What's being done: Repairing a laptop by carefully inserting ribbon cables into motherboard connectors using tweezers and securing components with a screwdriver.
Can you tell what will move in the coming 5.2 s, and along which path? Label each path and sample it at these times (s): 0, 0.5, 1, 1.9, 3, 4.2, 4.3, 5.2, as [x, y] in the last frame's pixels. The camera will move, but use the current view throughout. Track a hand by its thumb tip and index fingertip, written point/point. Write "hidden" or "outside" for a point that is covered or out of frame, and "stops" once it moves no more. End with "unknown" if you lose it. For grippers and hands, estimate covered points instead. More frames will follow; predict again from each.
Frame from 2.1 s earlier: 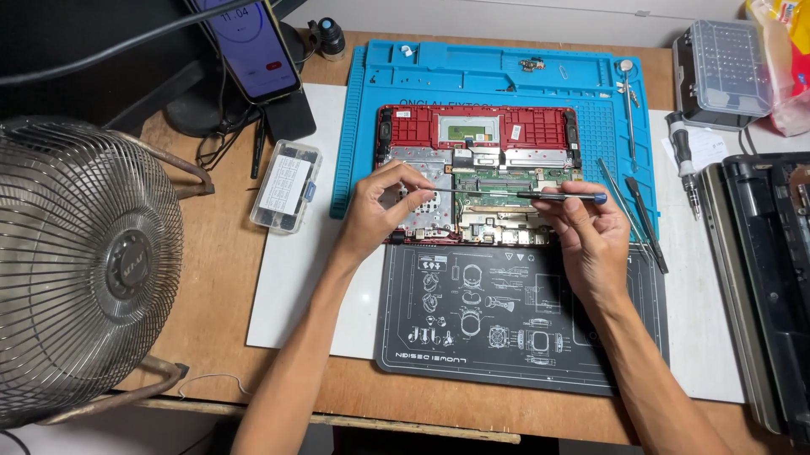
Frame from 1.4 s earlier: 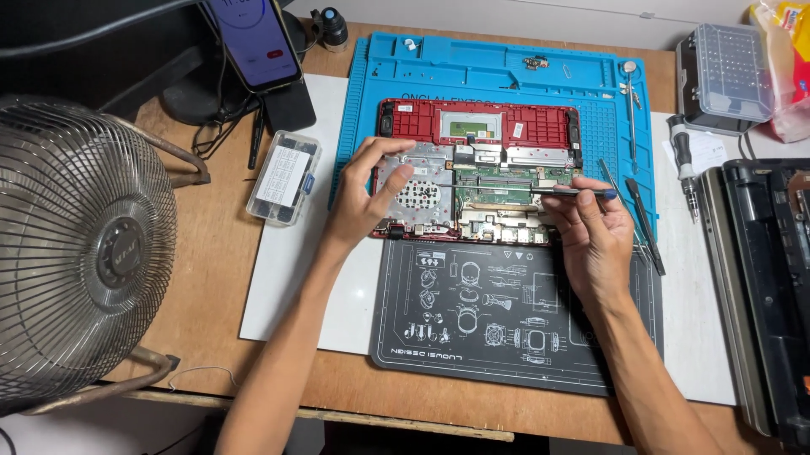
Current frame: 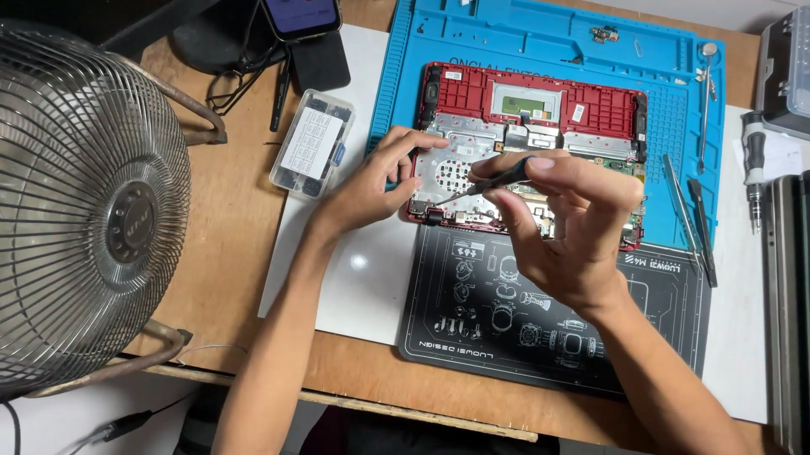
black precision screwdriver with blue cap: [483, 186] [472, 180] [470, 179] [474, 190] [459, 186] [523, 138] [527, 137] [541, 136]
left hand: [415, 183]/[448, 151] [417, 183]/[448, 152] [418, 187]/[444, 185] [438, 208]/[436, 203] [439, 211]/[436, 205] [450, 184]/[447, 172] [453, 187]/[447, 174] [451, 181]/[441, 178]
right hand: [494, 199]/[546, 173] [482, 192]/[518, 167] [479, 189]/[510, 165] [474, 197]/[502, 180] [459, 197]/[484, 172] [532, 146]/[593, 110] [530, 147]/[596, 110] [552, 139]/[633, 108]

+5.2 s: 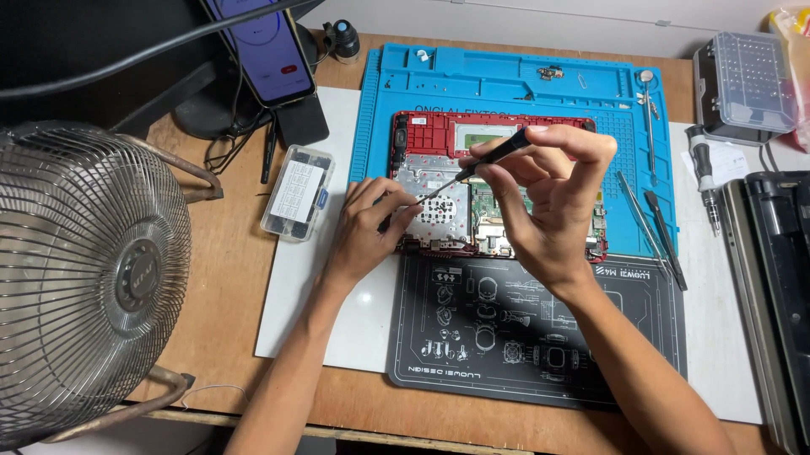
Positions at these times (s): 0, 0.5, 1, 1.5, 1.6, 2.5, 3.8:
black precision screwdriver with blue cap: [472, 168] [485, 169] [609, 198] [751, 232] [750, 235] [721, 225] [751, 235]
left hand: [420, 212]/[413, 210] [425, 210]/[418, 209] [466, 240]/[451, 196] [574, 283]/[572, 246] [579, 284]/[579, 251] [560, 281]/[575, 253] [570, 239]/[591, 232]
right hand: [485, 169]/[535, 141] [485, 167]/[556, 135] [629, 197]/[717, 177] [782, 222]/outside [779, 229]/outside [741, 225]/[807, 221] [786, 231]/outside

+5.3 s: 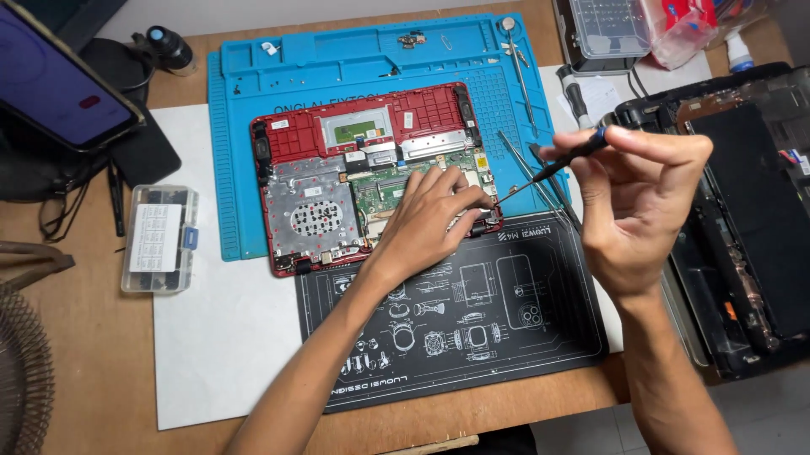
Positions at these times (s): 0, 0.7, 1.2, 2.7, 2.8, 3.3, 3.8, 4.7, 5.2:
black precision screwdriver with blue cap: [551, 168] [545, 174] [543, 183] [614, 198] [569, 167] [545, 214] [531, 217] [514, 198] [520, 195]
left hand: [478, 213]/[485, 206] [481, 215]/[486, 204] [480, 216]/[486, 204] [479, 214]/[486, 204] [480, 214]/[486, 204] [468, 204]/[479, 198] [469, 213]/[476, 201] [474, 216]/[467, 211] [472, 215]/[470, 211]
right hand: [582, 154]/[619, 142] [567, 157]/[626, 148] [549, 167]/[632, 160] [636, 131]/[667, 94] [566, 164]/[561, 129] [510, 220]/[501, 205] [500, 223]/[492, 210] [486, 224]/[492, 208] [485, 215]/[490, 203]

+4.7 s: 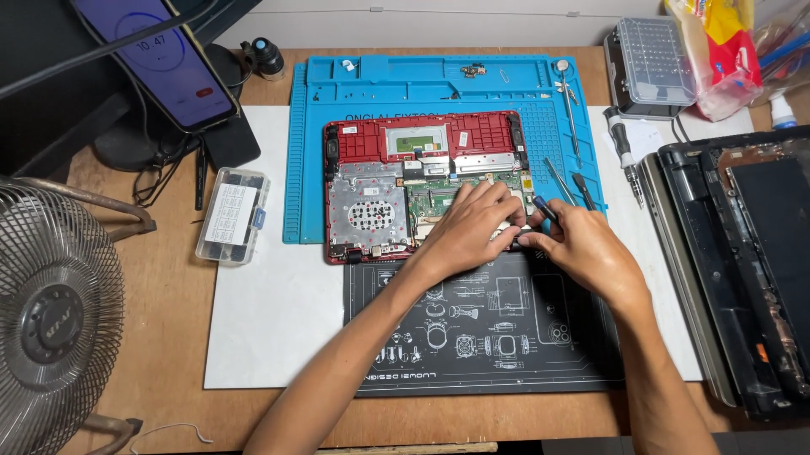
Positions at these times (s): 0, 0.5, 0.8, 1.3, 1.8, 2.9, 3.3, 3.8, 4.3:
black precision screwdriver with blue cap: [557, 221] [563, 218] [610, 205] [563, 244] stops
black plastic spudger: [589, 198] [589, 198] [589, 198] [589, 198] [632, 206] [603, 213] [602, 225] [591, 229] [587, 229]
right hand: [529, 241]/[534, 228] [529, 233]/[534, 223] [610, 198]/[594, 180] [592, 201]/[593, 185] [616, 210]/[618, 188] [604, 223]/[617, 209] [594, 243]/[586, 227] [591, 241]/[584, 225] [588, 243]/[574, 229]

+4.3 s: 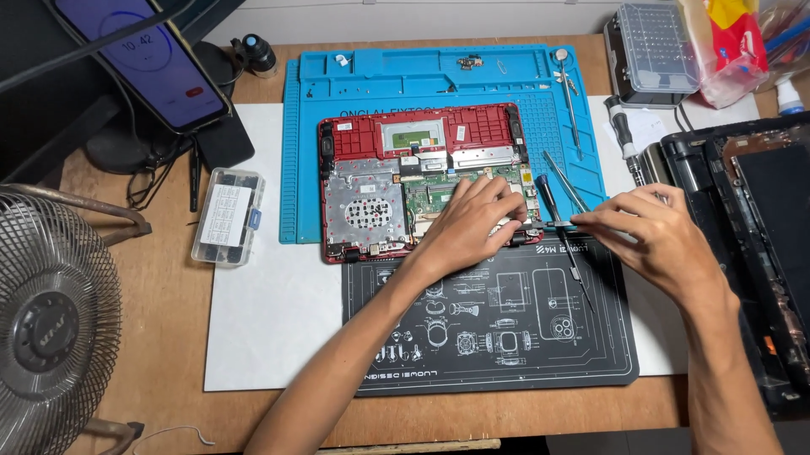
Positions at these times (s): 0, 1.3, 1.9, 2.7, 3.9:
black precision screwdriver with blue cap: [563, 238] [563, 238] [563, 238] [563, 238] [633, 196]
black plastic spudger: [587, 222] [587, 225] [584, 223] [617, 209] [606, 199]
left hand: [520, 224]/[517, 222] [523, 225]/[532, 217] [523, 228]/[531, 218] [531, 238]/[517, 242] [509, 192]/[508, 209]
right hand: [589, 236]/[575, 222] [566, 234]/[561, 228] [573, 232]/[561, 223] [604, 200]/[600, 191] [658, 197]/[677, 187]

